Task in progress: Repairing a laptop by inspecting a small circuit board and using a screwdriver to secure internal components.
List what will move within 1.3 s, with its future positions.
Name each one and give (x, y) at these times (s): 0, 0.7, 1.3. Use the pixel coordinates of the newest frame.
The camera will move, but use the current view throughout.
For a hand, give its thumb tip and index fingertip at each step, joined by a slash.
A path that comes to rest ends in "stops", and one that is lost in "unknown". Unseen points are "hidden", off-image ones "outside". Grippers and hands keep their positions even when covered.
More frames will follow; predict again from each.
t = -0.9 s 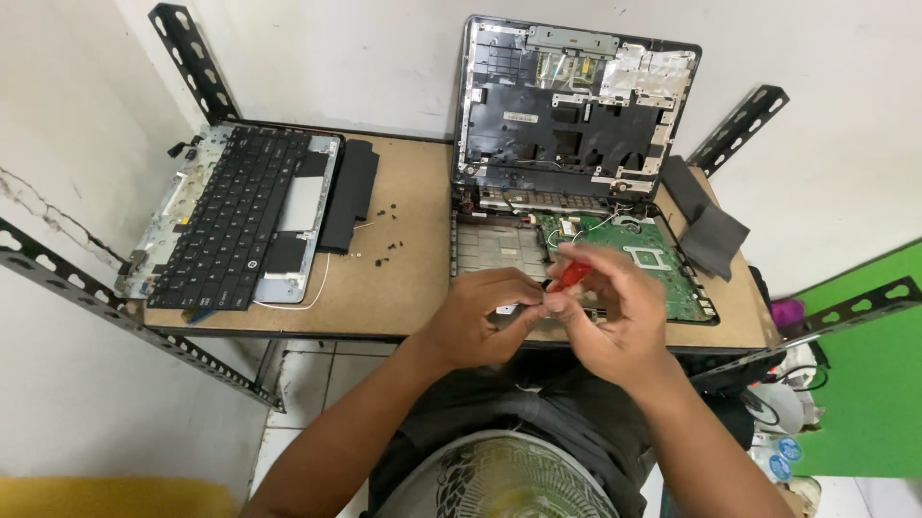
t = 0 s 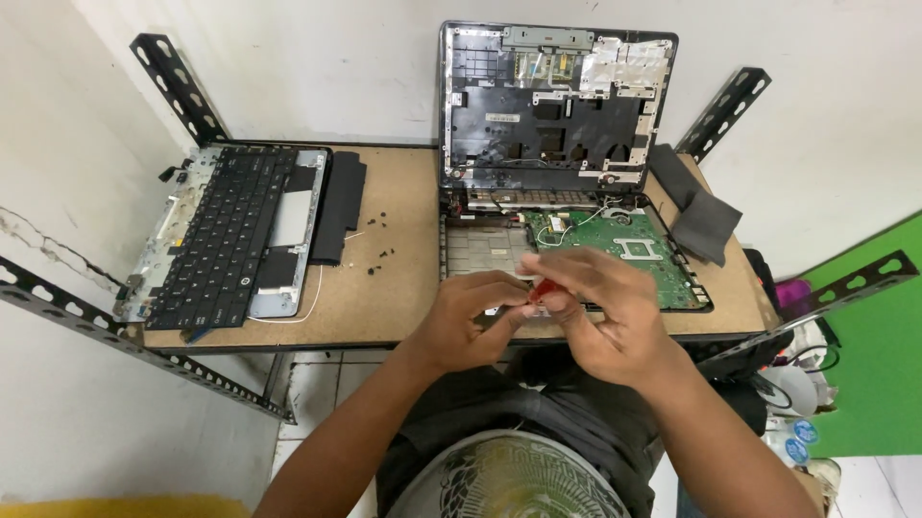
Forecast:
right hand: (545, 294)/(525, 259) (524, 297)/(544, 265) (528, 304)/(538, 281)

